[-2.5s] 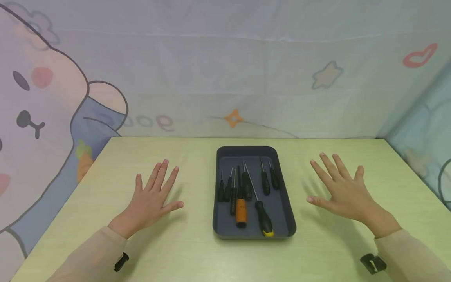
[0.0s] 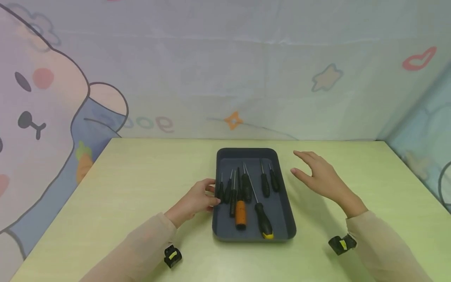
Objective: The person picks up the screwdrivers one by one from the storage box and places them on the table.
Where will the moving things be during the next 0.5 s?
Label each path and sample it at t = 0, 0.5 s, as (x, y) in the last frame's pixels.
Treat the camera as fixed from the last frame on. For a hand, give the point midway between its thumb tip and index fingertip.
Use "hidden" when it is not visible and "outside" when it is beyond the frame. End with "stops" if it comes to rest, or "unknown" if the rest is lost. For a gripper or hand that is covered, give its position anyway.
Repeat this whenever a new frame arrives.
right hand: (287, 160) (276, 158)

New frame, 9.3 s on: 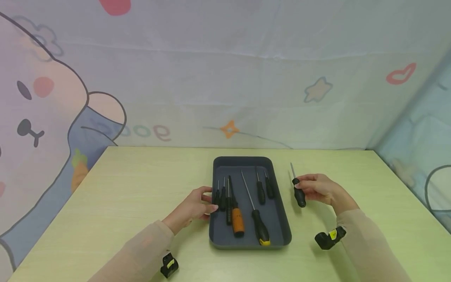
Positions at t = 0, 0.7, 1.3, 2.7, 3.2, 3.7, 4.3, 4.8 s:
right hand: (289, 180) (291, 185) (291, 187) (292, 183) (290, 175) (284, 171) (273, 169) (266, 169)

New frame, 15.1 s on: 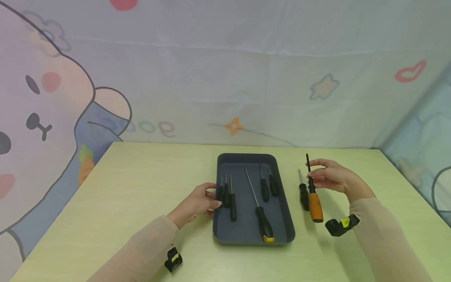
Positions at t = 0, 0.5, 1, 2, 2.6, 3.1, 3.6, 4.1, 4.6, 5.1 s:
orange-handled screwdriver: (314, 197) (317, 200) (321, 204) stops
right hand: (300, 168) (303, 172) (305, 177) (306, 181) (306, 182) (306, 182) (307, 182) (309, 180) (304, 171) (293, 165)

